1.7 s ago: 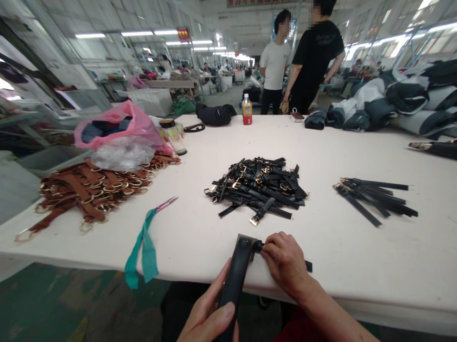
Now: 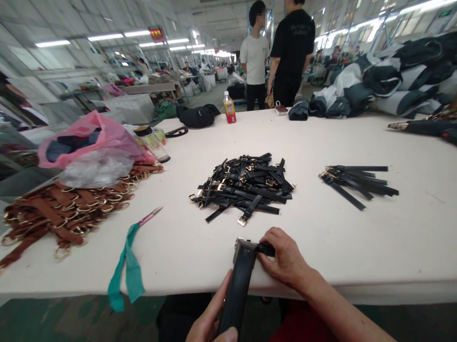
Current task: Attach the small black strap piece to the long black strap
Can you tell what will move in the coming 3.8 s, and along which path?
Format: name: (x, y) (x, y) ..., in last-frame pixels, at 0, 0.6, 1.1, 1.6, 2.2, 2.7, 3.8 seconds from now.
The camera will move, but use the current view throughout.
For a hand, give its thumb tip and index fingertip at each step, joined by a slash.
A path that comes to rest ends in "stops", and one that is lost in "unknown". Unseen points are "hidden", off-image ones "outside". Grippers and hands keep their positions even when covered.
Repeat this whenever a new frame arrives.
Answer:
long black electric trimmer: hidden hidden (247, 283) (233, 288) (232, 288) (222, 292) (218, 299)
right hand: (264, 253)/(262, 249) (264, 253)/(265, 251) (265, 253)/(265, 251) (265, 253)/(266, 252) (265, 254)/(266, 253) (259, 256)/(254, 245) (256, 237)/(256, 243)

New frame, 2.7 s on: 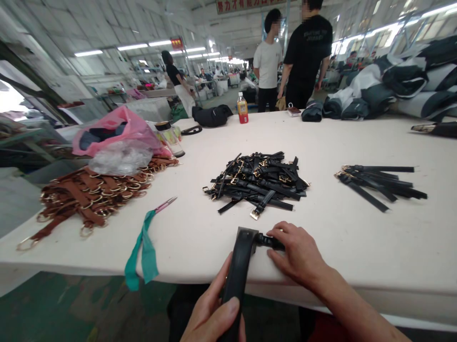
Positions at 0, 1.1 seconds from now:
left hand: (236, 291)/(230, 260) (227, 296)/(225, 264)
right hand: (272, 249)/(267, 238) (269, 229)/(269, 236)

